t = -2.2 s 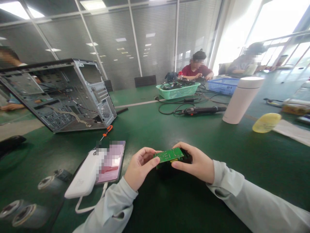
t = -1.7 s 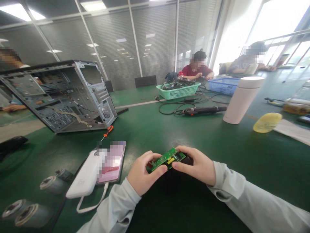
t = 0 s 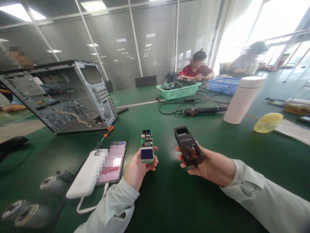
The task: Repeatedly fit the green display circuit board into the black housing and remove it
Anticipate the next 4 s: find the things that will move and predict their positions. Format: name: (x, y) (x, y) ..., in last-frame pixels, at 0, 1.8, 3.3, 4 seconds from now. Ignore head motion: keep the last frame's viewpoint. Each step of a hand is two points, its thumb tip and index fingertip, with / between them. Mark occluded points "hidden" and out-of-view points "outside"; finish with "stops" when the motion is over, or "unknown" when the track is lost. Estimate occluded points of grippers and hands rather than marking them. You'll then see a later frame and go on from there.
green display circuit board: (147, 147) (148, 145) (167, 161) (177, 160)
black plastic housing: (188, 146) hidden outside outside
left hand: (145, 146)/(157, 149) (145, 149)/(156, 147) (167, 169)/(161, 153) (147, 147)/(157, 148)
right hand: (185, 140)/(171, 151) (260, 154)/(257, 133) (167, 169)/(167, 155) (176, 146)/(173, 165)

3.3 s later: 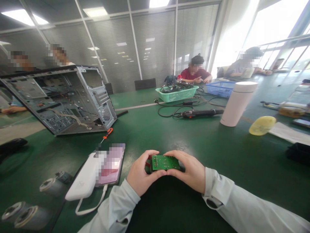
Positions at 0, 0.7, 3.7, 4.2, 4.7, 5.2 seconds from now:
green display circuit board: (165, 163) (174, 162) hidden hidden (232, 159) (159, 165)
black plastic housing: (299, 153) (299, 153) hidden hidden (233, 162) (160, 167)
left hand: (165, 171)/(159, 155) (146, 149)/(155, 150) (154, 155)/(159, 155) unknown
right hand: (165, 171)/(165, 157) (173, 148)/(170, 167) unknown

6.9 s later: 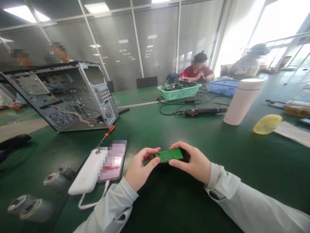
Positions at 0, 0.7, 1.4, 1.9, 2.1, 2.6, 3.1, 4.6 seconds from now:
green display circuit board: (169, 155) (166, 160) (147, 149) (146, 148) (145, 147) (147, 145) (153, 147) (175, 163)
black plastic housing: (175, 158) (171, 170) (175, 149) (173, 154) (170, 153) (213, 153) (273, 153) (273, 153)
left hand: (161, 158)/(158, 154) (161, 157)/(161, 160) (143, 151)/(154, 152) (143, 151)/(154, 151) (142, 149)/(154, 149) (142, 150)/(150, 149) (152, 150)/(151, 147) (141, 146)/(146, 142)
right hand: (168, 161)/(170, 151) (168, 160)/(168, 151) (178, 137)/(171, 148) (176, 148)/(164, 159) (174, 149)/(168, 152) unknown

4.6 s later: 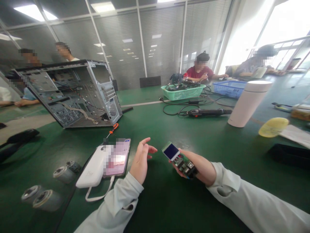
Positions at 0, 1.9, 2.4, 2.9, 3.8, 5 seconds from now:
green display circuit board: (179, 161) hidden hidden hidden hidden (173, 151)
black plastic housing: (291, 155) (291, 155) hidden hidden (167, 157) (173, 153)
left hand: (147, 143)/(150, 140) (147, 148)/(153, 145) (148, 148)/(153, 146) (148, 149)/(153, 146) (148, 146)/(156, 148) (162, 155)/(163, 148)

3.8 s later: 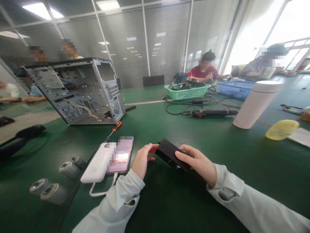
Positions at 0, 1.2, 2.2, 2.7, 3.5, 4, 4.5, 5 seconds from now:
green display circuit board: hidden (176, 150) (175, 152) (148, 136) (156, 145) (161, 143) (168, 147) (165, 154)
black plastic housing: (173, 155) (180, 152) (183, 153) (180, 159) (184, 150) (252, 150) (298, 160) (298, 160)
left hand: (151, 144)/(159, 147) (166, 154)/(166, 147) (169, 159)/(168, 147) (144, 141)/(154, 143) (152, 148)/(161, 150) (156, 144)/(162, 149) (166, 149)/(161, 148) (168, 159)/(165, 148)
right hand: (173, 153)/(176, 156) (181, 155)/(177, 141) (177, 157)/(178, 137) (178, 163)/(175, 139) (180, 151)/(171, 154) (254, 157)/(245, 139) unknown

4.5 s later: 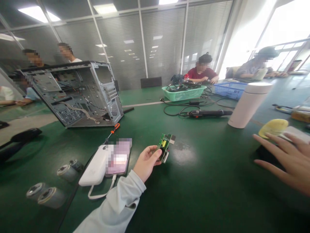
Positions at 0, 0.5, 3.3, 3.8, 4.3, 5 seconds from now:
green display circuit board: (166, 148) (163, 155) hidden hidden (236, 135) (193, 147)
black plastic housing: (271, 157) (271, 157) (271, 157) (251, 147) (235, 139) (168, 154)
left hand: (164, 149)/(159, 149) (166, 160)/(163, 149) (155, 151)/(159, 147) (156, 152)/(159, 147) (155, 150)/(158, 147) (150, 146)/(154, 153)

